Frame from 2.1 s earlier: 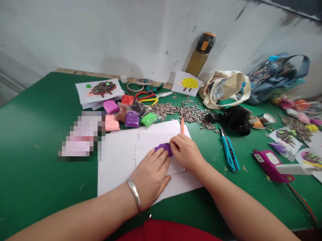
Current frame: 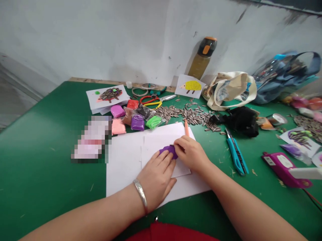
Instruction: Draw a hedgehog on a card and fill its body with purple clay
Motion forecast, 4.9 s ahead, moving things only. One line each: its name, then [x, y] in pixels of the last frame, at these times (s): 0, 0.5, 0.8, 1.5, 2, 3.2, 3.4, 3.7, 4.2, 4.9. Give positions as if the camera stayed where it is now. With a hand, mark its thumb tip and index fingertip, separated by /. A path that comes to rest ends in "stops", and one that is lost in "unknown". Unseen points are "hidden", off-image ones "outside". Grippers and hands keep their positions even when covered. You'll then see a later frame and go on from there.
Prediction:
right hand: [178, 145]/[175, 149] [180, 141]/[176, 142] [179, 142]/[175, 142] [177, 143]/[173, 145] stops

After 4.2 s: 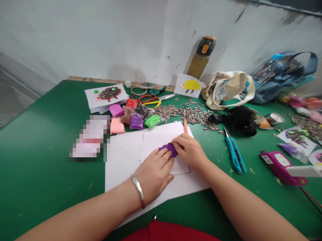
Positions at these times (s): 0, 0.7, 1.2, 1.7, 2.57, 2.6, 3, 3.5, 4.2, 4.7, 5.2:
right hand: [176, 142]/[171, 145] [175, 142]/[170, 145] [172, 142]/[168, 145] [172, 142]/[168, 145] [170, 142]/[165, 145] [170, 142]/[165, 145] [170, 141]/[165, 145] [173, 141]/[168, 144] [173, 141]/[168, 144] [173, 141]/[168, 144] [168, 142]/[164, 146]

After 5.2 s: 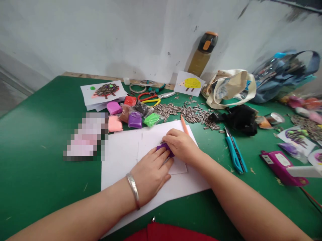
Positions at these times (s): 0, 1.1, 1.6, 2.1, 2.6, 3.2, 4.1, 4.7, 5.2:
sunflower seed: hidden hidden hidden [173, 141] [175, 142] [172, 148] [173, 150] [174, 151] [177, 150]
left hand: [172, 174]/[175, 159] [171, 175]/[174, 160] [170, 174]/[174, 160] [170, 174]/[174, 160] [166, 168]/[172, 157] stops
right hand: [167, 141]/[163, 145] [171, 140]/[167, 145] [174, 140]/[169, 143] [177, 139]/[173, 143] [180, 141]/[176, 143] [181, 155]/[173, 157] [180, 156]/[173, 157] [183, 156]/[174, 156] [178, 159]/[172, 161]

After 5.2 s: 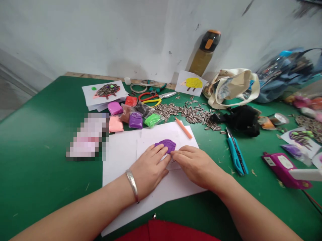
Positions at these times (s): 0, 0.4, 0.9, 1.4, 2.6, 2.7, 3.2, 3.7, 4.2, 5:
right hand: [178, 160]/[172, 162] [186, 149]/[178, 150] [179, 148]/[175, 150] [179, 147]/[176, 150] [180, 146]/[176, 147] [179, 147]/[176, 148] [181, 146]/[178, 147] [179, 146]/[175, 147] [180, 146]/[177, 146] [180, 147]/[178, 148]

